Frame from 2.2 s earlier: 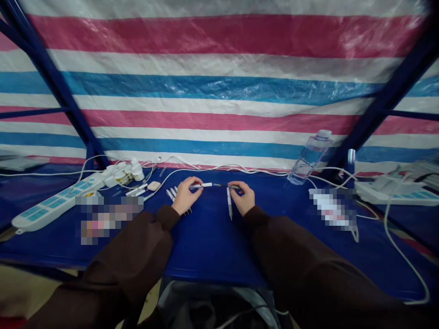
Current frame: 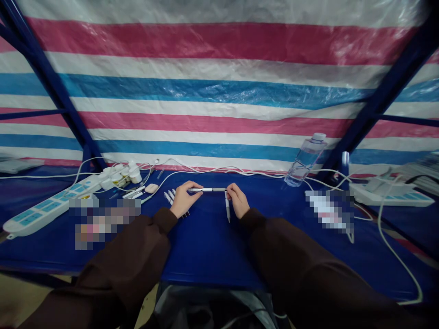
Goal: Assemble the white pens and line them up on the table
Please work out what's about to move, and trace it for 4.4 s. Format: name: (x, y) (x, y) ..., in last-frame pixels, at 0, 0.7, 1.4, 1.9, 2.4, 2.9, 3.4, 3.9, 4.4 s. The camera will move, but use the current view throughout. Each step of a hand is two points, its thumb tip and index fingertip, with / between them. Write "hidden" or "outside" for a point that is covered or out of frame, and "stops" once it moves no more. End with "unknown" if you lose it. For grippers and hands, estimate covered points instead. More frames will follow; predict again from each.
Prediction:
white pen with grey grip: (209, 189) (209, 190) (211, 193) (212, 192) (204, 187) (191, 199) (194, 194) (196, 196) (200, 192)
left hand: (201, 191)/(203, 189) (202, 191)/(204, 189) (205, 195)/(206, 194) (208, 195)/(208, 193) (193, 179)/(187, 172) (193, 179)/(192, 177) (190, 177)/(187, 174) stops

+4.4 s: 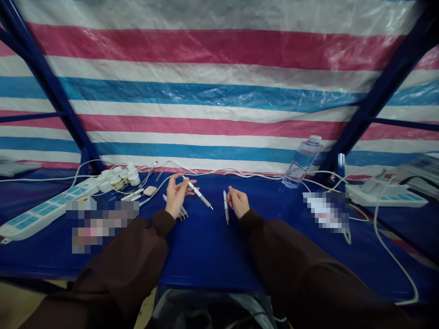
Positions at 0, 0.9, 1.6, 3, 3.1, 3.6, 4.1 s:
white pen with grey grip: (199, 194) (202, 193) (215, 203) (218, 208) stops
left hand: (189, 179)/(185, 177) (196, 182)/(191, 179) (211, 211)/(219, 202) (216, 215)/(221, 202) (214, 211)/(218, 201) (187, 196)/(180, 197) (187, 197)/(186, 193)
right hand: (229, 186)/(230, 201) (214, 202)/(215, 211) (217, 211)/(217, 206) (222, 201)/(221, 196) stops

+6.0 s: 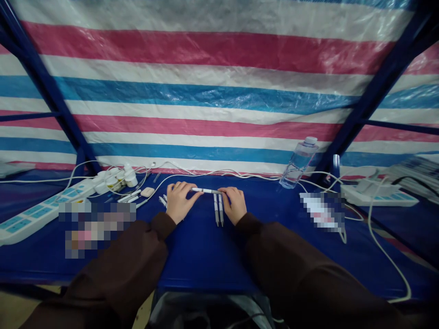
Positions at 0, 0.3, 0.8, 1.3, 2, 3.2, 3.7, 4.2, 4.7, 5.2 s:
left hand: (201, 192)/(197, 189) (201, 191)/(197, 189) (202, 193)/(199, 190) (207, 199)/(201, 199) (203, 195)/(203, 193) (199, 193)/(201, 189) (202, 196)/(203, 191) (206, 198)/(202, 198) (202, 192)/(197, 203) (197, 187)/(195, 193)
right hand: (224, 194)/(218, 192) (226, 192)/(220, 189) (225, 190)/(223, 203) (232, 186)/(230, 201) (222, 191)/(223, 196) (222, 197)/(215, 192) (218, 198)/(212, 195) (222, 197)/(217, 197) (227, 195)/(217, 192) (230, 193)/(223, 188)

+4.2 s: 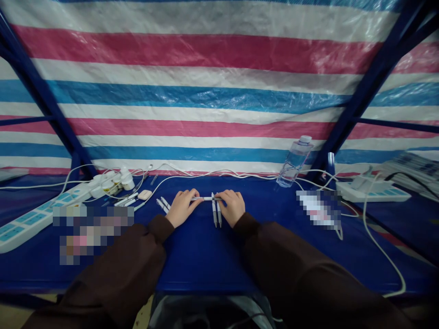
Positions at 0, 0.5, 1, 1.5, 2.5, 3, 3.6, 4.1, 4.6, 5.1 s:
white pen with grey grip: (206, 198) (203, 197) (196, 190) (191, 185) (193, 185) (194, 187) (198, 187) (199, 188) (200, 190) (203, 192)
grey pen grip section with refill: (216, 198) (217, 195) (219, 191) (229, 185) (227, 186) (224, 186) (218, 191) (219, 190) (216, 192) (215, 194)
left hand: (203, 199)/(199, 200) (199, 194)/(194, 205) (195, 189)/(193, 195) (190, 189)/(191, 186) (192, 189)/(193, 184) (191, 188)/(193, 186) (192, 188)/(194, 186) (192, 188)/(194, 187) (193, 187)/(195, 187) (194, 188)/(196, 191)
right hand: (220, 198)/(215, 198) (224, 195)/(215, 193) (228, 193)/(221, 189) (229, 187)/(228, 184) (227, 188)/(228, 184) (223, 191)/(227, 184) (223, 195)/(222, 192) (224, 195)/(222, 192) (221, 195)/(217, 193) (216, 197)/(215, 195)

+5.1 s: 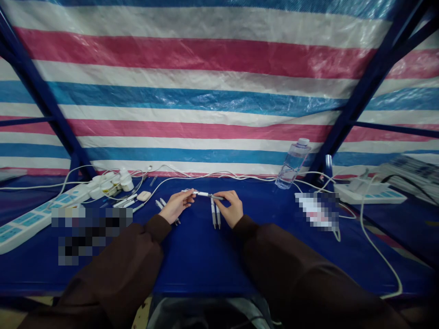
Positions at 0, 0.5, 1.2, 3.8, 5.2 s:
grey pen grip section with refill: (214, 196) (214, 195) (213, 198) (203, 204) (206, 198)
left hand: (194, 190)/(196, 192) (193, 190)/(195, 193) (195, 191)/(198, 195) (189, 184)/(183, 178) (189, 185)/(179, 181)

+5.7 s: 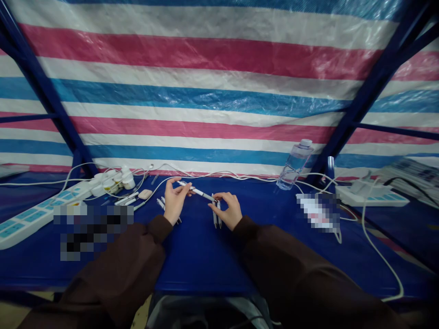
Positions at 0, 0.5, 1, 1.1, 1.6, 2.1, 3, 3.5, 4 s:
white pen with grey grip: (199, 192) (197, 193) (195, 195) (195, 194) (196, 195) (196, 195) (206, 207) (210, 210) (210, 211)
grey pen grip section with refill: (208, 197) (206, 198) (204, 203) (204, 203) (204, 203) (204, 204) (209, 218) stops
left hand: (191, 184)/(182, 179) (187, 183)/(184, 178) (185, 182)/(183, 176) (186, 182)/(181, 173) (185, 182)/(183, 176) (189, 183)/(186, 175) (205, 210)/(211, 204) (207, 213)/(214, 204) (208, 215)/(214, 205)
right hand: (210, 203)/(212, 200) (221, 194)/(214, 205) (233, 188)/(223, 195) (234, 188)/(223, 195) (233, 189)/(222, 196) (216, 199)/(214, 202) (209, 209)/(216, 215) (219, 203)/(216, 200) (217, 204)/(215, 200)

